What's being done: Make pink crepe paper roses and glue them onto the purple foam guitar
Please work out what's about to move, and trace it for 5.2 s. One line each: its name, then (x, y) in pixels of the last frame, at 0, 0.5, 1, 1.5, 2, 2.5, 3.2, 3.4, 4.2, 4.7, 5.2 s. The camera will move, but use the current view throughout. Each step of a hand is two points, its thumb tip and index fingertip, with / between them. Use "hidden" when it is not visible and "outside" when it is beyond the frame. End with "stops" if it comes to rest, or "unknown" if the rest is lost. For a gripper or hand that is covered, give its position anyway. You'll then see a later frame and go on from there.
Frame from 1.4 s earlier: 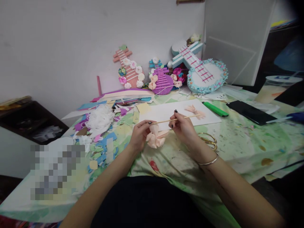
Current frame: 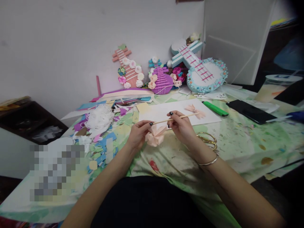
wooden skewer: (174, 118) (174, 118) (174, 118) (172, 117) (172, 122) (173, 126) (173, 126) (173, 126) (174, 124) (172, 125) (171, 124)
left hand: (153, 124)/(152, 123) (153, 124)/(153, 123) (153, 124)/(153, 122) (153, 126)/(152, 122) (152, 127)/(153, 124) (156, 129)/(156, 126) (159, 131)/(154, 123) (161, 133)/(154, 124) (160, 127)/(155, 127) stops
right hand: (171, 114)/(169, 116) (172, 112)/(169, 118) (171, 113)/(167, 116) (169, 116)/(170, 114) (167, 117)/(171, 124) (161, 127)/(156, 126) (162, 126)/(156, 126) (162, 127)/(156, 127) (163, 125)/(157, 126) (162, 126)/(159, 127) (163, 127)/(160, 128)

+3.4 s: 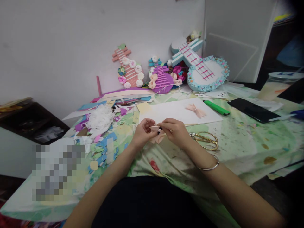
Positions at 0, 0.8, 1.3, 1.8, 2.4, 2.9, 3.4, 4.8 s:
pink crepe paper flower: (158, 136) (158, 135) (157, 136) (159, 135) (159, 131) (155, 132) (156, 137) (160, 130)
left hand: (161, 132)/(154, 124) (160, 127)/(155, 127) (160, 127)/(155, 128) (160, 129)/(155, 128) (159, 129)/(156, 130) (157, 127)/(155, 129) (158, 129)/(156, 132) (160, 130)/(157, 130)
right hand: (162, 127)/(156, 126) (164, 125)/(158, 126) (163, 126)/(159, 127) (163, 127)/(160, 128) (163, 126)/(162, 128) (163, 129)/(157, 128) (162, 133)/(159, 133) (165, 128)/(162, 129)

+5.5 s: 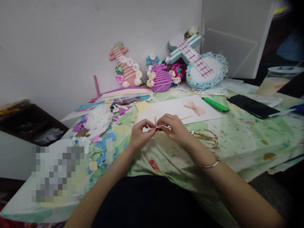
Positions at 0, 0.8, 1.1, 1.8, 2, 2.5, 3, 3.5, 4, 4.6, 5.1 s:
left hand: (157, 128)/(155, 128) (157, 128)/(153, 126) (158, 128)/(153, 127) (156, 125)/(156, 123) (156, 124)/(155, 125) (155, 124)/(153, 125) (159, 130)/(152, 123) (156, 129)/(153, 127) (155, 130)/(154, 130) stops

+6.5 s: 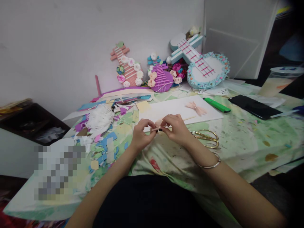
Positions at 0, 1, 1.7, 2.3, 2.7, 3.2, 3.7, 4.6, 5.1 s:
pink crepe paper flower: (159, 127) (158, 127) (159, 126) (158, 126) (157, 129) (156, 131) (155, 130) (158, 139) (157, 142)
wooden skewer: (173, 124) (174, 123) (175, 122) (174, 123) (174, 123) (172, 124) (169, 122) (173, 128) (175, 133)
left hand: (156, 129)/(155, 130) (160, 130)/(156, 131) (160, 129)/(155, 129) (159, 129)/(153, 127) (157, 126)/(157, 125) (157, 126)/(156, 126) (155, 125)/(154, 124) (159, 133)/(159, 133) (159, 136)/(159, 134)
right hand: (162, 128)/(163, 128) (163, 127)/(164, 127) (163, 127)/(163, 127) (163, 127)/(163, 127) (161, 128)/(163, 128) (161, 129)/(160, 129) (166, 123)/(162, 125) (163, 131)/(158, 129) (160, 135)/(156, 132)

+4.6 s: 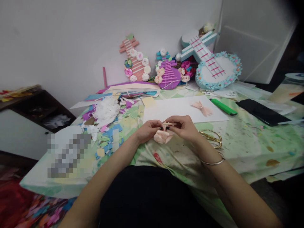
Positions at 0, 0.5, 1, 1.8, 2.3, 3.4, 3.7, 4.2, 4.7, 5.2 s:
left hand: (165, 129)/(164, 129) (165, 132)/(164, 130) (164, 131)/(163, 129) (162, 129)/(161, 127) (161, 124)/(158, 123) (164, 125)/(163, 123) (164, 125)/(163, 124) (165, 125)/(163, 122) (164, 125)/(163, 122) (160, 119)/(161, 122)
right hand: (168, 127)/(164, 125) (165, 131)/(161, 128) (165, 129)/(161, 126) (169, 129)/(167, 127) (169, 125)/(168, 124) (168, 123)/(162, 118) (169, 123)/(162, 120) (169, 123)/(162, 120) (168, 122)/(162, 121) (167, 123)/(162, 123)

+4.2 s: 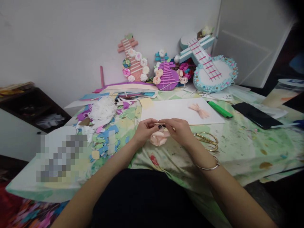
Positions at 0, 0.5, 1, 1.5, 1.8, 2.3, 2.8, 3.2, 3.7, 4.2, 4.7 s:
pink crepe paper flower: (159, 136) (159, 137) (158, 136) (157, 136) (156, 136) (157, 136) (157, 135) (159, 134) (160, 133) (162, 128) (161, 126)
left hand: (162, 127)/(160, 124) (162, 127)/(160, 124) (157, 121)/(158, 124) (159, 124)/(158, 125) (159, 125)/(159, 124) (159, 124)/(158, 123) (159, 125)/(158, 123) stops
right hand: (166, 125)/(159, 122) (165, 124)/(159, 123) (164, 125)/(160, 125) (164, 125)/(163, 125) (163, 124)/(165, 125) (164, 124)/(167, 126) stops

